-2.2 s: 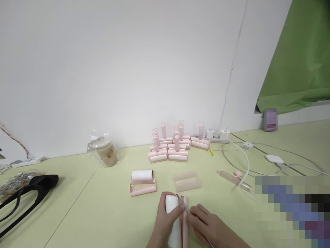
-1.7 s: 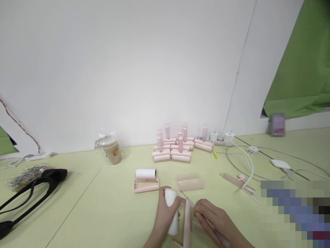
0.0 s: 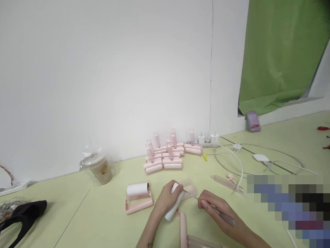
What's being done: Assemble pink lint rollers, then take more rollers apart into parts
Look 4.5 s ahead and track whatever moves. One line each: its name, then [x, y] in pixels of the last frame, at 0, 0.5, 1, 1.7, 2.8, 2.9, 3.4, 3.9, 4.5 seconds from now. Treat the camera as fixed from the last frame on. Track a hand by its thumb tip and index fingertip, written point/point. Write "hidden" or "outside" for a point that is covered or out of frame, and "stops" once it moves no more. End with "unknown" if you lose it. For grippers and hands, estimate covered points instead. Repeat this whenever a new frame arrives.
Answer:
slim metal screwdriver: [212, 208] [208, 207] [209, 207] [202, 163] [220, 184] [223, 189] [242, 202] [217, 196] [189, 186]
white lint roll: [174, 202] [174, 201] [174, 201] [185, 175] [178, 185] [179, 187] [178, 193] [183, 192] [175, 185]
translucent roller cover: [189, 189] [189, 189] [189, 189] [189, 189] [189, 189] [189, 189] [189, 189] [189, 189] [178, 197]
left hand: [181, 184]/[182, 191] [179, 183]/[177, 193] [181, 183]/[178, 194] [194, 180]/[190, 169] [198, 192]/[189, 179] [198, 190]/[189, 182] [198, 189]/[191, 188] [188, 194]/[187, 185] [175, 198]/[178, 184]
right hand: [203, 201]/[204, 213] [200, 200]/[201, 212] [200, 199]/[201, 211] [194, 155]/[194, 163] [211, 166]/[205, 171] [211, 174]/[207, 179] [224, 188]/[218, 196] [205, 192]/[204, 190] [186, 193]/[180, 180]

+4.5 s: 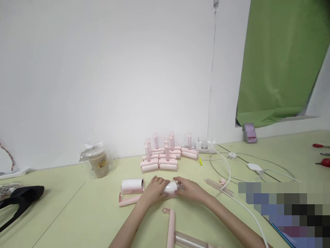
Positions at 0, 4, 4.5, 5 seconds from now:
slim metal screwdriver: [181, 186] hidden hidden [211, 188]
white lint roll: [169, 187] [155, 182] stops
clear tube handle: [192, 242] hidden hidden [163, 213]
translucent roller cover: [170, 195] [155, 188] stops

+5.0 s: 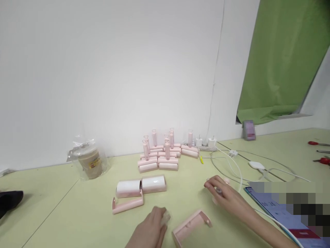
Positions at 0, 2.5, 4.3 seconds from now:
slim metal screwdriver: [218, 190] hidden [178, 180]
clear tube handle: [165, 219] [158, 197] [158, 197]
white lint roll: hidden [196, 232] [175, 218]
pink roller frame: hidden [194, 221] [173, 209]
clear tube handle: hidden [198, 206] [167, 198]
pink cap with heart loop: hidden [200, 190] [157, 206]
right hand: [207, 183]/[206, 190] [210, 231]/[202, 210] [175, 201]/[177, 196]

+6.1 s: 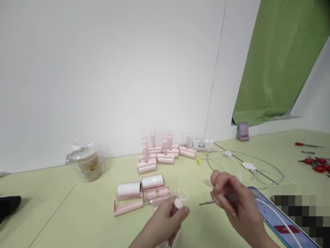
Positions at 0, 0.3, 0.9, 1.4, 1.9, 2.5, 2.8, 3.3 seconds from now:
slim metal screwdriver: [219, 200] [215, 213] [187, 236] hidden hidden [228, 165] [221, 191] [197, 218]
white lint roll: hidden hidden [168, 226] [165, 236] [165, 236] [165, 236] [165, 236] [163, 242]
pink roller frame: hidden hidden hidden [176, 244] [176, 244] [176, 244] [176, 244] outside
clear tube handle: [175, 224] [177, 228] [177, 245] hidden hidden [219, 191] [215, 191] [208, 189]
pink cap with heart loop: [180, 199] [187, 212] hidden hidden hidden [246, 213] stops
left hand: [186, 203]/[180, 212] [194, 223]/[185, 229] outside unknown
right hand: [222, 177]/[213, 193] [206, 194]/[195, 208] [179, 238]/[165, 225] unknown

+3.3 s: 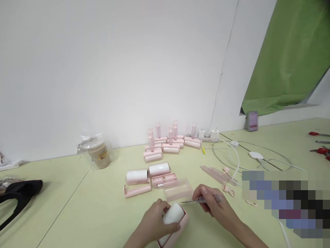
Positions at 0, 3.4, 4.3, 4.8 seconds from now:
slim metal screwdriver: [204, 200] [218, 219] [205, 217] [205, 218]
white lint roll: [171, 219] [172, 208] [165, 206] [165, 209]
pink roller frame: [177, 233] [206, 221] stops
left hand: [178, 227]/[172, 213] [171, 195]/[171, 190] [168, 194]/[171, 200] [169, 194]/[170, 204]
right hand: [200, 187]/[195, 202] [208, 209]/[203, 216] [195, 206]/[194, 220] [194, 208]/[195, 224]

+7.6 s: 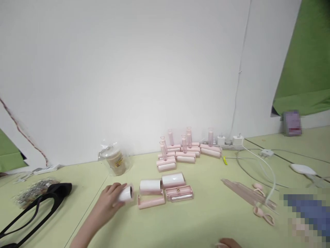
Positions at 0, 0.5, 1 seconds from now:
white lint roll: [124, 194] [130, 186] [133, 186]
left hand: [121, 199]/[127, 185] [128, 183]/[126, 174] [125, 187]/[126, 180]

